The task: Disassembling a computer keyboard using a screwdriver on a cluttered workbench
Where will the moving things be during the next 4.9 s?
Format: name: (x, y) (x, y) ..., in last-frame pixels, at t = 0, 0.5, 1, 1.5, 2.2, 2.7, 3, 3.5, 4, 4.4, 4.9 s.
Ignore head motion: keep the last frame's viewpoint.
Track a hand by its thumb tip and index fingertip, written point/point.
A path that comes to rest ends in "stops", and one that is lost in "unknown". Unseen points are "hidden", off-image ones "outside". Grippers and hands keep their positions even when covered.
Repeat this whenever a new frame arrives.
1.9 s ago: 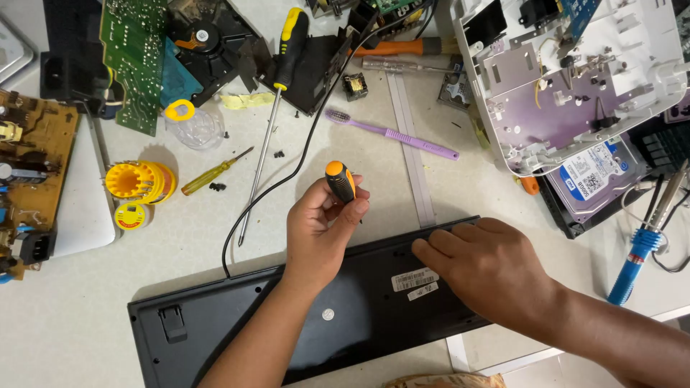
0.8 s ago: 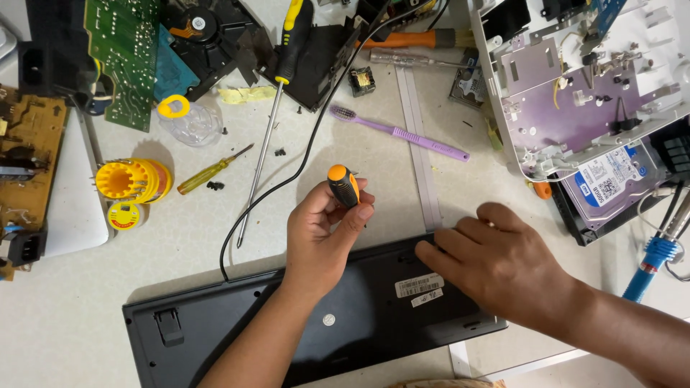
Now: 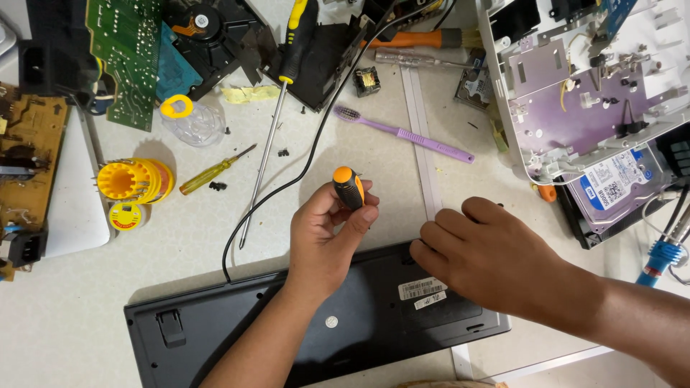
right hand: (436, 239)/(434, 249) (429, 244)/(437, 253) (442, 252)/(434, 256) (461, 292)/(436, 266) (466, 279)/(436, 263) (468, 279)/(436, 260) (467, 280)/(434, 262) (457, 283)/(438, 267) (461, 283)/(432, 261) (462, 275)/(433, 258) (450, 266)/(441, 264)

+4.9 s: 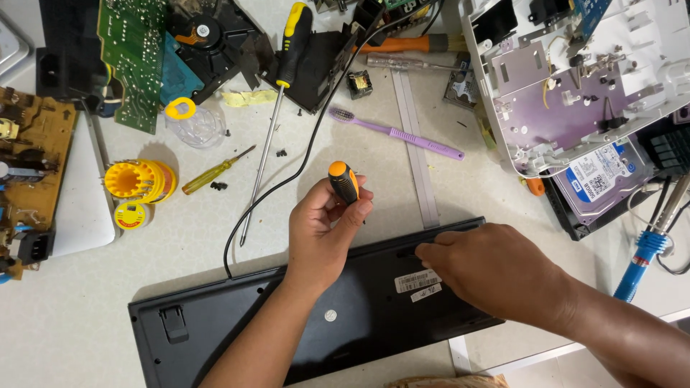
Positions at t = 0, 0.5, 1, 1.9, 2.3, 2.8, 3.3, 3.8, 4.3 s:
small orange and black screwdriver: (345, 184) (346, 182) (325, 173) (384, 214) (377, 212) stops
long yellow and black screwdriver: (277, 109) (277, 109) (277, 109) (277, 109) (277, 109) (269, 103) (314, 34) (642, 270) (579, 300)
black tweezers: (408, 253) (412, 247) (443, 230) stops
left hand: (367, 203)/(364, 184) (366, 201)/(364, 182) (338, 191)/(333, 178) (380, 216)/(391, 200) (246, 201)/(236, 190) (257, 191)/(262, 193) (237, 208)/(249, 200) (411, 297)/(406, 237) (403, 290)/(399, 235)
right hand: (443, 264)/(435, 262) (438, 260)/(427, 245) (435, 199)/(429, 194) (427, 167)/(419, 156) (424, 169)/(418, 156) (425, 171)/(421, 152) (422, 192)/(426, 164) outside outside

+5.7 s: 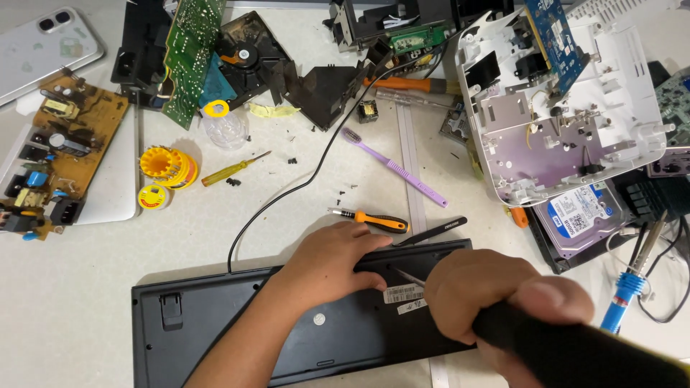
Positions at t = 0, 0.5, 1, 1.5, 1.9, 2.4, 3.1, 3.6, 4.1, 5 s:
long yellow and black screwdriver: (474, 313) (493, 320) (496, 306) (516, 283) (494, 281) (495, 291) (523, 285) (556, 311) (599, 353) (576, 236)
left hand: (385, 286)/(388, 241) (384, 287)/(388, 242) (386, 286)/(389, 241) (386, 283)/(389, 239) (387, 282)/(390, 238) (387, 281)/(391, 238) (387, 279)/(391, 235) (383, 275)/(390, 247) (390, 264)/(388, 256) (210, 252)/(211, 226)
right hand: (520, 367)/(542, 295) (508, 364)/(476, 308) (542, 338)/(525, 285) (588, 337)/(604, 262) (528, 312)/(530, 247) (511, 324)/(524, 260) (591, 323)/(595, 277) outside/(657, 323) outside (632, 271)/(639, 273)

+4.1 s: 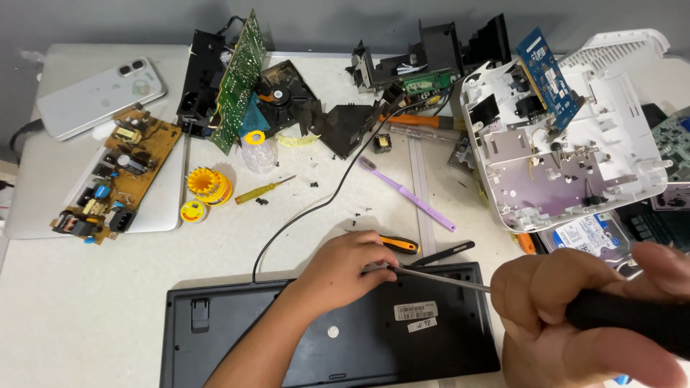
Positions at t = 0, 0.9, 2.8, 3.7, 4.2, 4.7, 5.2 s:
long yellow and black screwdriver: (539, 301) (585, 265) (485, 338) (443, 335) (392, 360) (362, 373) outside
left hand: (395, 275)/(394, 268) (241, 245)/(243, 223) (316, 275)/(311, 258) (316, 273)/(313, 255) (316, 274)/(314, 257) (315, 277)/(312, 261) (294, 369)/(353, 302)
right hand: (661, 373)/(642, 256) (644, 302)/(652, 304) (534, 354)/outside (513, 353)/(523, 368) (406, 365)/outside outside outside

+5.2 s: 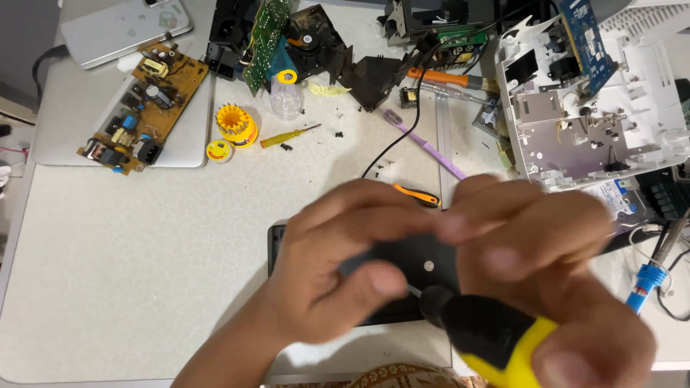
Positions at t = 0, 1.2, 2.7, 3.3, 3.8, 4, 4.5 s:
long yellow and black screwdriver: (442, 307) (500, 321) (453, 287) (477, 268) (454, 297) (456, 288) (455, 274)
left hand: (396, 271)/(435, 224) (497, 346)/(509, 299) (433, 265)/(462, 252) (451, 297)/(467, 239) (434, 292)/(422, 285) (442, 281)/(421, 280) (453, 295)/(446, 265)
right hand: outside/(541, 359) (630, 370)/(621, 332) unknown

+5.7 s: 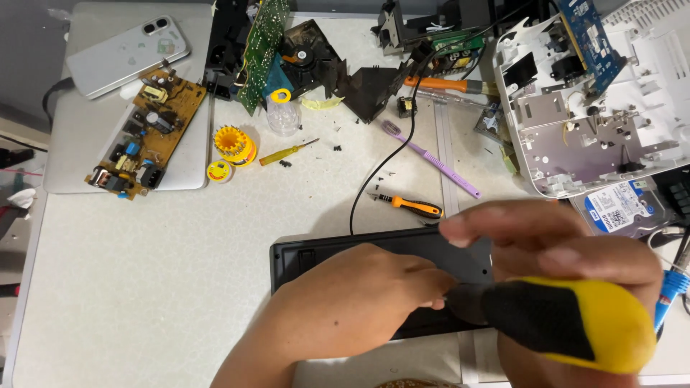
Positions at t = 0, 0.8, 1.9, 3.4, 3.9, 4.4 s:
long yellow and black screwdriver: (464, 302) (477, 294) (498, 296) (243, 196) (251, 206) (239, 208)
left hand: (431, 307)/(443, 309) (445, 303)/(444, 299) (436, 321)/(468, 291) (216, 206)/(228, 198) (208, 214)/(221, 210) (210, 217)/(214, 207)
right hand: (622, 347)/(553, 258) (637, 384)/(675, 230) (535, 370)/(652, 195) (470, 175)/(471, 146) (630, 234)/(617, 228) (642, 273)/(618, 266)

